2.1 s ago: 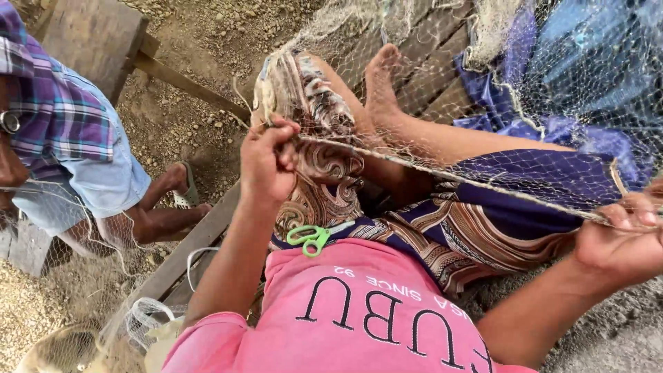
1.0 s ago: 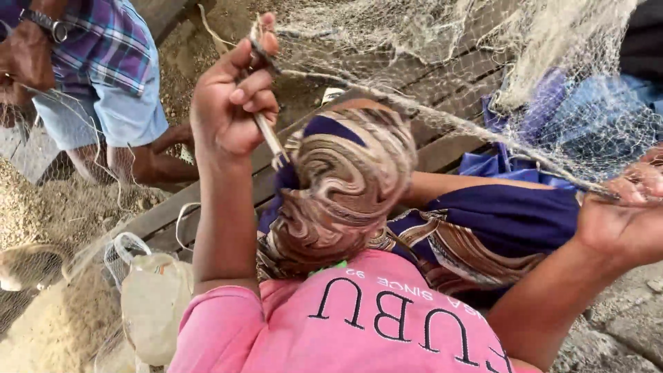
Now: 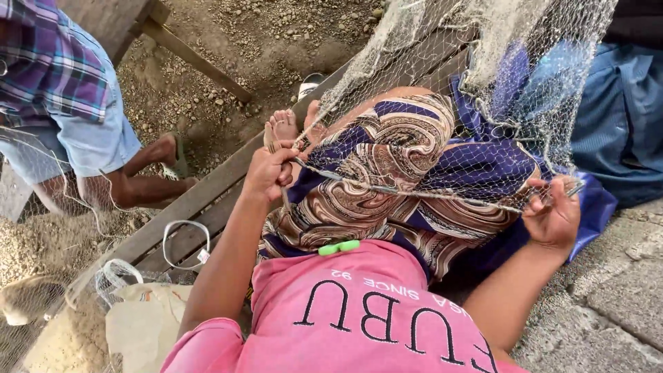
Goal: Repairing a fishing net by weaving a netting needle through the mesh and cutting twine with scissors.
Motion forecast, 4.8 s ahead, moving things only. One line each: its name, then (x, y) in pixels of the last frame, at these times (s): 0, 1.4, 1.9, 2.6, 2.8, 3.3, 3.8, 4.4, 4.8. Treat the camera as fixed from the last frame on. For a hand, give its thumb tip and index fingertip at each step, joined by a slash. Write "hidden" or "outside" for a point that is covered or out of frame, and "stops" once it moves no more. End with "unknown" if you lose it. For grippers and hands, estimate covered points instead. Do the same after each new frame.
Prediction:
white fishing net with weighted rope: (456, 104) (455, 101) (454, 99) (424, 85) (425, 82) (418, 69) (422, 77) (417, 82) (408, 83)
green-handled scissors: (340, 248) (348, 246) (336, 251) (322, 247) (296, 216) (256, 156) (265, 134) (302, 214) (301, 223)
wooden netting needle: (280, 176) hidden hidden hidden hidden hidden hidden (241, 236) (237, 234)
left hand: (297, 153)/(294, 148) (342, 252)/(338, 241) (336, 246)/(332, 244) (306, 253)/(310, 244) (288, 228)/(297, 211) (254, 153)/(245, 152) (259, 138)/(255, 133) (281, 225)/(286, 226) (277, 230)/(287, 230)
right hand: (557, 182)/(557, 185) (526, 189)/(522, 187) (534, 186)/(530, 183) (529, 167)/(533, 147) (523, 163)/(527, 141) (415, 164)/(396, 152) (409, 155)/(394, 150) (397, 145)/(382, 138) (388, 147)/(382, 144)

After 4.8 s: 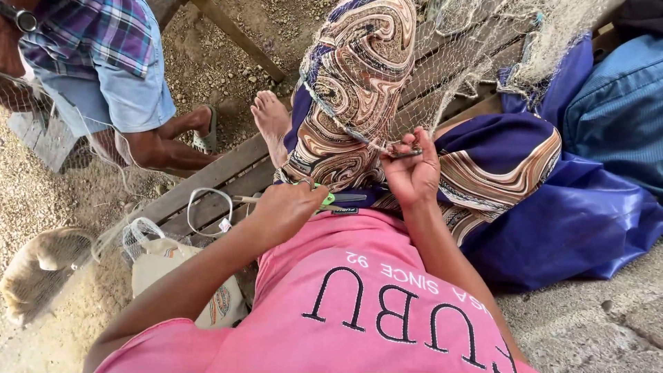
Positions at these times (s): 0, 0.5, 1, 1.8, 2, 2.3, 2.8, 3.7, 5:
green-handled scissors: (329, 197) (296, 205) stops
wooden netting needle: (264, 201) (333, 149) (345, 139) (367, 139) (377, 140) (402, 142) (487, 242) (334, 127) (396, 146)
left hand: (303, 203)/(312, 204) (344, 158)/(360, 126) (359, 136)/(375, 132) (366, 140)/(384, 136) (371, 141)/(391, 134) (399, 148)/(420, 141) (500, 246)/(504, 250) (363, 133)/(381, 122) (406, 151)/(421, 149)
right hand: (425, 133)/(418, 129) (420, 139)/(415, 134) (423, 143)/(417, 143) (425, 146)/(418, 143) (423, 145)/(416, 142) (409, 143)/(418, 146) (400, 149)/(402, 139) (413, 149)/(411, 145) (410, 150)/(412, 144)

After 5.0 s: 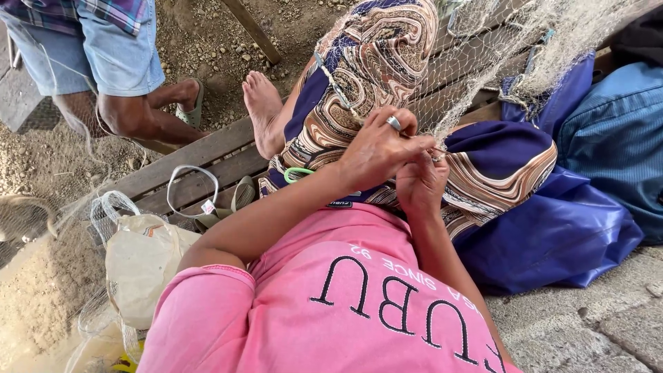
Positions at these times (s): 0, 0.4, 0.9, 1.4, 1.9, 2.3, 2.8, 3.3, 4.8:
wooden netting needle: (409, 139) (458, 214) (468, 219) (468, 227) (469, 229) (473, 240) (474, 246) (481, 227) hidden
left hand: (418, 145)/(435, 144) (476, 227)/(475, 228) (486, 230)/(484, 231) (489, 241)/(488, 241) (489, 243)/(488, 247) (491, 251)/(491, 258) (493, 258)/(495, 268) (478, 232)/(497, 233) (445, 171)/(460, 154)
right hand: (418, 145)/(420, 139) (417, 144)/(418, 133) (411, 145)/(415, 132) (414, 139)/(415, 134) (416, 140)/(416, 134) (416, 143)/(414, 136) (414, 144)/(413, 137) (412, 145)/(410, 139) (402, 145)/(406, 146)

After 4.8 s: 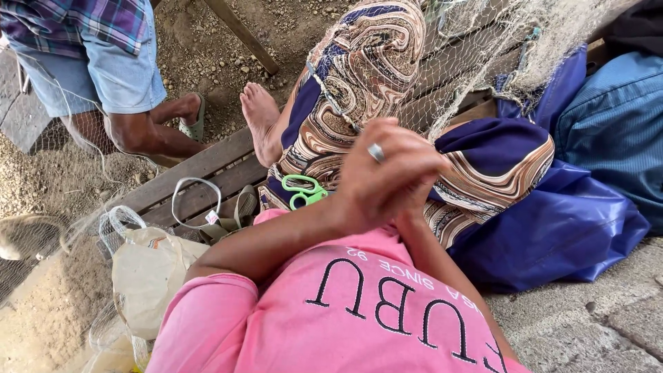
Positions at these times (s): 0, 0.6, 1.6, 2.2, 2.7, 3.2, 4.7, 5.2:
wooden netting needle: hidden (350, 105) (370, 151) (347, 193) (337, 179) (362, 155) (355, 110) (360, 125)
left hand: (433, 174)/(447, 157) (376, 131)/(390, 141) (402, 207)/(403, 213) (343, 201)/(354, 186) (339, 179)/(359, 163) (350, 156)/(370, 152) (374, 126)/(380, 133) (393, 146)/(391, 139)
right hand: (397, 149)/(401, 149) (395, 150)/(396, 147) (383, 164)/(383, 160) (378, 164)/(379, 160) (384, 158)/(384, 156) (397, 156)/(400, 157) (407, 153)/(407, 148) (402, 156)/(405, 150)

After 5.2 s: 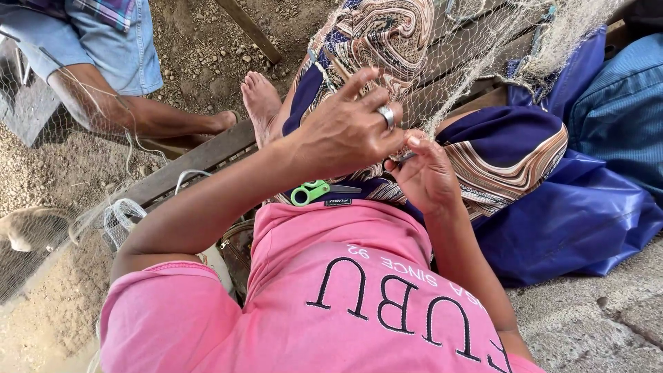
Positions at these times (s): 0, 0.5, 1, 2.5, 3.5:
wooden netting needle: (363, 112) (338, 95) (347, 113) (370, 170) (401, 146)
left hand: (398, 134)/(395, 127) (385, 117)/(373, 125) (387, 149)/(398, 155) (369, 184)/(385, 175) (400, 159)/(423, 137)
right hand: (407, 145)/(410, 139) (402, 147)/(406, 145) (401, 149)/(402, 148) (415, 134)/(406, 132) (435, 137)/(437, 137)

